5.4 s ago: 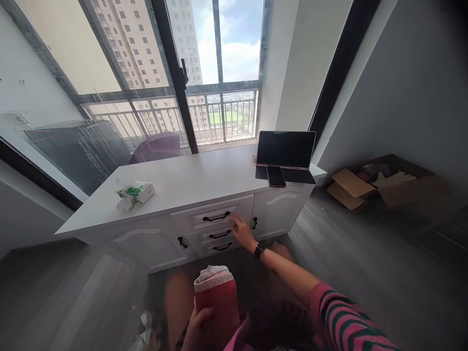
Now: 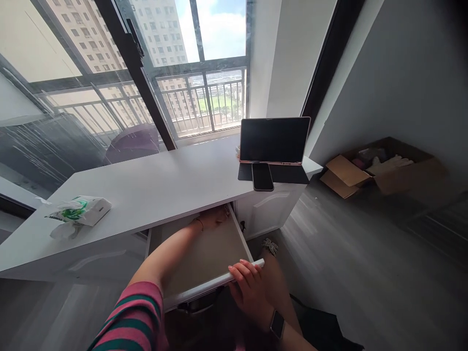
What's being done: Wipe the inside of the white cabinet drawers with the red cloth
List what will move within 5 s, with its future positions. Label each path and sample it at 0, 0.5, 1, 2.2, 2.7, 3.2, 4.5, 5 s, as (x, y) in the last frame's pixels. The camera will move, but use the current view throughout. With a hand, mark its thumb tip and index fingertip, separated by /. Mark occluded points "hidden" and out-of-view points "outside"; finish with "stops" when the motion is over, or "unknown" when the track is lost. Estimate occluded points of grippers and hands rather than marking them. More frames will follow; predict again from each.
red cloth with white edge: hidden hidden (185, 230) (208, 228) hidden hidden hidden (165, 315)
white drawer with black handle: (201, 257) (198, 261) (193, 268) (192, 268) (196, 262) (192, 263) (185, 277) (187, 269)
right hand: (233, 281)/(229, 268) (232, 282)/(228, 268) (231, 285)/(229, 271) (231, 285)/(228, 271) (231, 282)/(228, 269) (229, 284)/(228, 271) (229, 294)/(227, 277) (243, 273)/(239, 266)

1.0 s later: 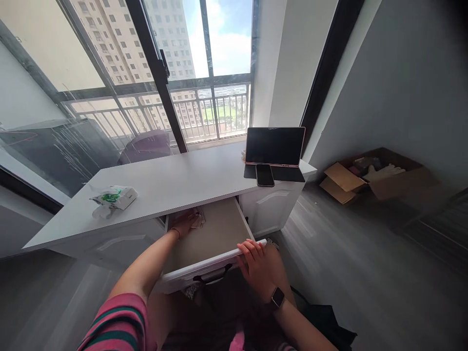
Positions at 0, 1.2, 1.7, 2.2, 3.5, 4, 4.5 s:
red cloth with white edge: (197, 220) (216, 220) hidden hidden hidden (186, 278) (228, 256)
left hand: (191, 229)/(200, 217) (214, 225)/(221, 219) unknown
right hand: (240, 255)/(238, 246) (239, 255)/(237, 246) (240, 253)/(237, 244) (238, 255)/(237, 246) (238, 259)/(236, 249) (249, 245)/(245, 242) (251, 230)/(244, 236)

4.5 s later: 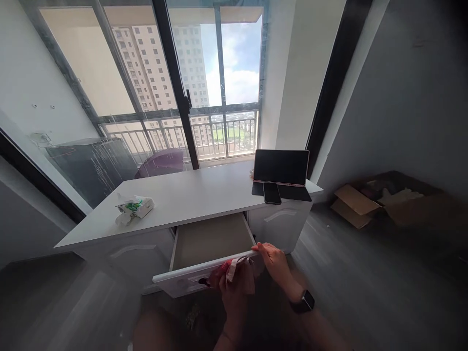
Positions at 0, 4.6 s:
red cloth with white edge: (235, 273) outside
white drawer with black handle: (212, 249) (213, 232)
left hand: (245, 282)/(253, 266) outside
right hand: (259, 245)/(252, 251) outside

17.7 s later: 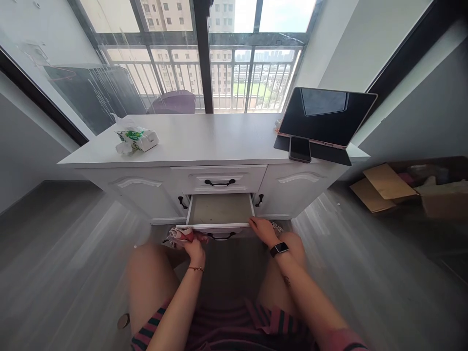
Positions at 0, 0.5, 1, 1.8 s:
red cloth with white edge: (186, 236) (227, 234) (220, 238) (207, 247)
left hand: (198, 231)/(194, 234) (235, 231)/(231, 233) unknown
right hand: (249, 220)/(250, 223) (248, 219)/(249, 223) (248, 219)/(248, 222) (220, 247)/(218, 234)

